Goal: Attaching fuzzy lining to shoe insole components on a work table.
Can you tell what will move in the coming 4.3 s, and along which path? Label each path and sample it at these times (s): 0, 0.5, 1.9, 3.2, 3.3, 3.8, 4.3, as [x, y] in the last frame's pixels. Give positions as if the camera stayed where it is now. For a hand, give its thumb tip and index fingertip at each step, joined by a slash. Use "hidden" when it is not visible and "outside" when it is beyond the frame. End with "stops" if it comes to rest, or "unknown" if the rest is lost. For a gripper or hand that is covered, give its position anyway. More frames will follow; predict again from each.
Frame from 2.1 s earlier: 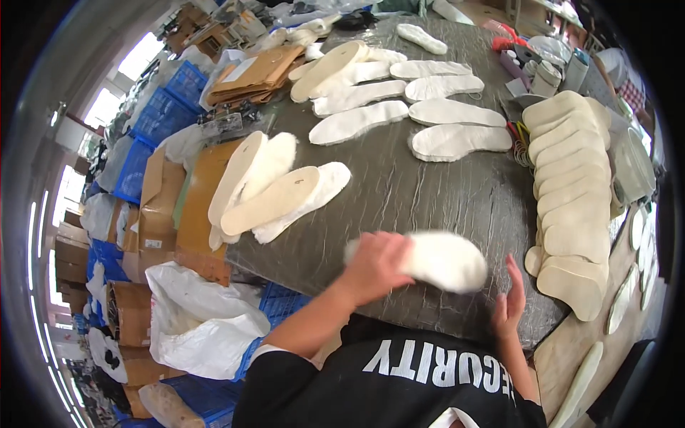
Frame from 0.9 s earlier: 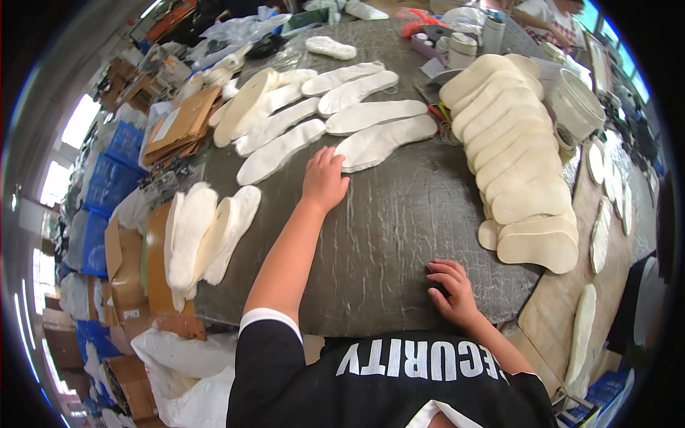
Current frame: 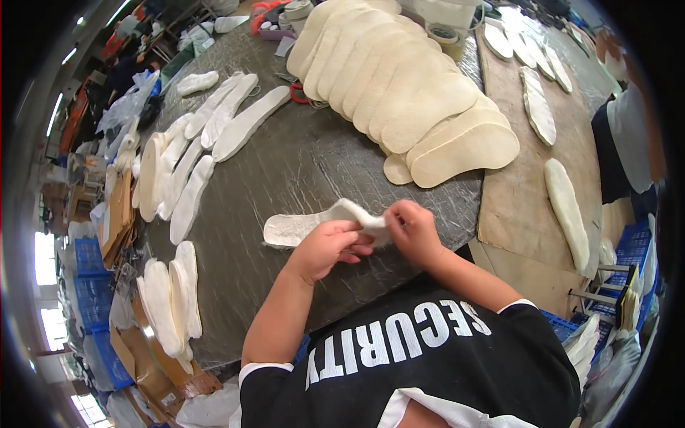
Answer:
white fuzzy insole lining: [321, 224] [328, 230] [364, 240] [364, 240] [364, 240] [393, 203] [398, 203]
cream insole board: hidden hidden [439, 149] [276, 248] [315, 244] [350, 247] [352, 245]
left hand: [354, 233]/[367, 231] [326, 225]/[318, 229] [393, 178]/[401, 161] [246, 338]/[273, 234] [304, 327]/[289, 254] [349, 293]/[332, 245] [354, 292]/[334, 244]
right hand: [387, 215]/[391, 217] [350, 237]/[361, 200] [447, 173]/[441, 164] [409, 213]/[405, 192] [411, 214]/[405, 199] [399, 224]/[385, 220] [397, 224]/[382, 220]

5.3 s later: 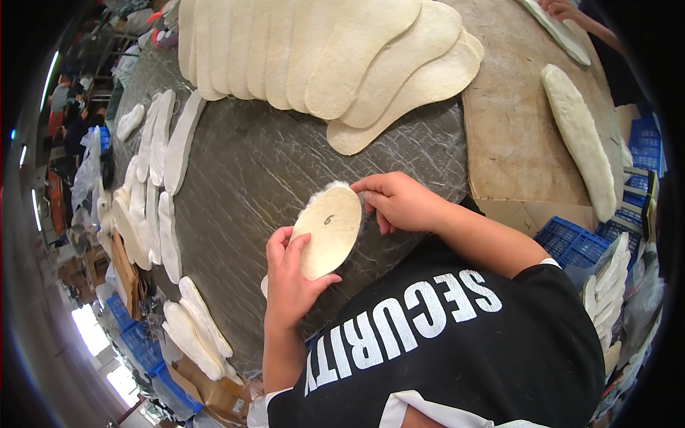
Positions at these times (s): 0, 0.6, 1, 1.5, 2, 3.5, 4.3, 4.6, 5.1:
white fuzzy insole lining: [338, 187] [334, 197] [271, 267] [244, 293] [256, 304] [219, 350] [219, 335] [241, 321] [253, 308]
cream insole board: [325, 233] [323, 262] [323, 265] [304, 273] [303, 277] [310, 262] [307, 274] [317, 281] [321, 281]
left hand: [337, 281]/[305, 239] [346, 288]/[311, 238] [300, 293]/[293, 286] [264, 280]/[270, 272] [289, 279]/[296, 278] [279, 287]/[284, 284] [305, 299]/[293, 284] [307, 308]/[296, 302] [300, 307]/[288, 304]
right hand: [365, 198]/[351, 194] [351, 267]/[287, 243] [370, 266]/[298, 240] [301, 286]/[270, 273] [291, 277]/[296, 266] [296, 259]/[291, 251] [305, 278]/[289, 273] [326, 287]/[302, 265] [320, 284]/[310, 268]

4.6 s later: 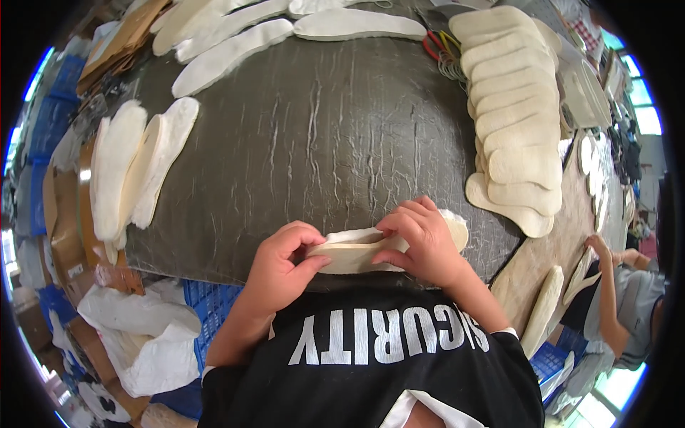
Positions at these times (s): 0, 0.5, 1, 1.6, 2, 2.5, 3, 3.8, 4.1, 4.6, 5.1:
white fuzzy insole lining: [353, 235] [348, 235] [453, 230] [386, 262] [382, 270] [381, 265] [387, 271] [363, 232] [361, 231] [326, 221] [123, 161]
cream insole board: [375, 253] [370, 254] [374, 241] [390, 245] [387, 256] [383, 250] [386, 254] hidden hidden [324, 248] hidden
left hand: [322, 264]/[324, 250] [315, 257]/[310, 244] [308, 224]/[296, 200] [365, 246]/[359, 241] [365, 249]/[354, 248] [341, 238]/[336, 233] [364, 263]/[366, 259] [349, 236]/[338, 193] [345, 257]/[347, 199] [304, 249]/[297, 210] [224, 173]/[217, 170]
right hand: [374, 264]/[382, 229] [367, 255]/[370, 235] [370, 223]/[374, 223] [355, 209]/[340, 225] [344, 228]/[334, 246] [389, 286]/[358, 241] [394, 293]/[356, 255] [363, 251]/[372, 201] [353, 286]/[357, 208] [428, 257]/[434, 229] [438, 227]/[450, 214]

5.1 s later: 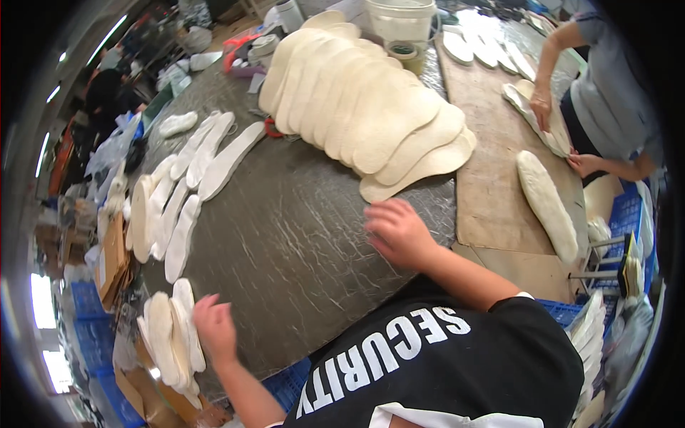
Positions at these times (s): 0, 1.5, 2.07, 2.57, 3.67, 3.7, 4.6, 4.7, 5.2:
cream insole board: hidden [326, 281] [327, 283] [327, 283] [282, 322] [282, 322] [332, 279] [339, 274] [362, 274]
white fuzzy insole lining: [228, 159] [228, 159] [271, 196] [298, 214] [341, 246] [341, 246] [365, 271] [370, 271] [392, 268]
left hand: [225, 309]/[220, 309] [264, 234]/[264, 233] [293, 210]/[288, 209] [304, 226]/[302, 223] [280, 352]/[296, 308] [275, 355]/[295, 307] [333, 336]/[290, 290] [335, 332]/[297, 286] [342, 329]/[328, 285]
right hand: [374, 242]/[370, 227] [359, 262]/[353, 248] [364, 253]/[364, 240] [344, 234]/[352, 207] [365, 249]/[354, 217] [347, 269]/[333, 226] [390, 250]/[394, 240] [390, 247]/[390, 239] [403, 264]/[399, 252]

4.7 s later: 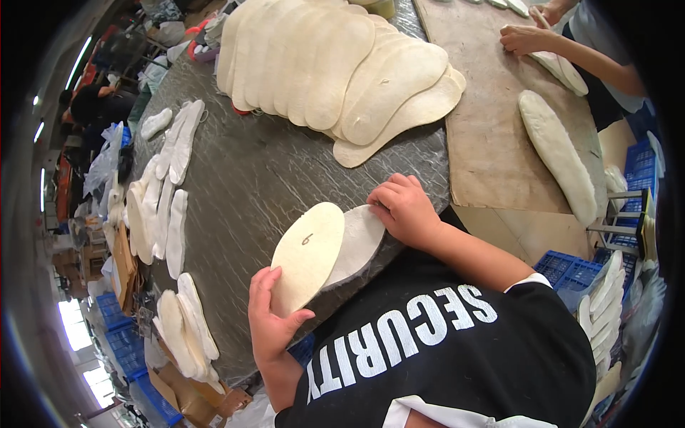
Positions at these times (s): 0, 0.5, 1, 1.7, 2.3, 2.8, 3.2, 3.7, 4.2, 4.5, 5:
cream insole board: [306, 258] [340, 250] [340, 250] [342, 248] [344, 234] [346, 232] [351, 225] [332, 248] [316, 247] [313, 250] [319, 248]
white fuzzy insole lining: [355, 243] [380, 237] [376, 240] [374, 243] [371, 240] [372, 239] [342, 247] [307, 257] [301, 271] stops
left hand: [317, 317]/[276, 272] [330, 311]/[309, 265] [328, 310]/[308, 266] [328, 304]/[311, 261] [339, 293]/[313, 253] [339, 291]/[317, 250] [343, 287]/[321, 246] [293, 295]/[284, 270] [283, 279]/[290, 275] [295, 273]/[301, 275] [291, 268]/[298, 270]
right hand: [374, 214]/[373, 205] [391, 230]/[384, 219] [390, 231]/[381, 219] [391, 229]/[380, 218] [390, 234]/[382, 215] [390, 230]/[383, 213] [380, 245]/[375, 202] [372, 265]/[331, 218] [303, 254]/[307, 254] [306, 249]/[306, 242] [312, 242]/[313, 236]

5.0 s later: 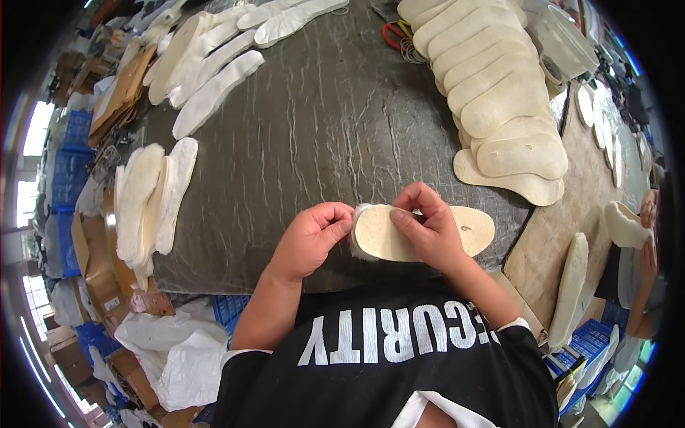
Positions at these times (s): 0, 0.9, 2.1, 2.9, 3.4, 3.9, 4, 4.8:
cream insole board: [415, 232] [421, 233] [406, 227] [398, 223] [390, 228] [382, 250] [384, 252] [373, 269]
white fuzzy insole lining: [358, 233] [353, 232] hidden [390, 244] [391, 238] [401, 273] [400, 273] [371, 279]
left hand: [350, 223]/[352, 228] [347, 228]/[350, 231] [375, 265]/[376, 208] [365, 244]/[371, 207] [372, 248]/[377, 230] [369, 266]/[369, 270] [368, 269]/[369, 276] [363, 293]/[352, 244]
right hand: [392, 215]/[396, 211] [383, 221]/[390, 212] [377, 278]/[387, 207] [402, 263]/[399, 209] [413, 246]/[409, 232] [389, 250]/[390, 255] [392, 248]/[395, 251] [410, 292]/[402, 279]

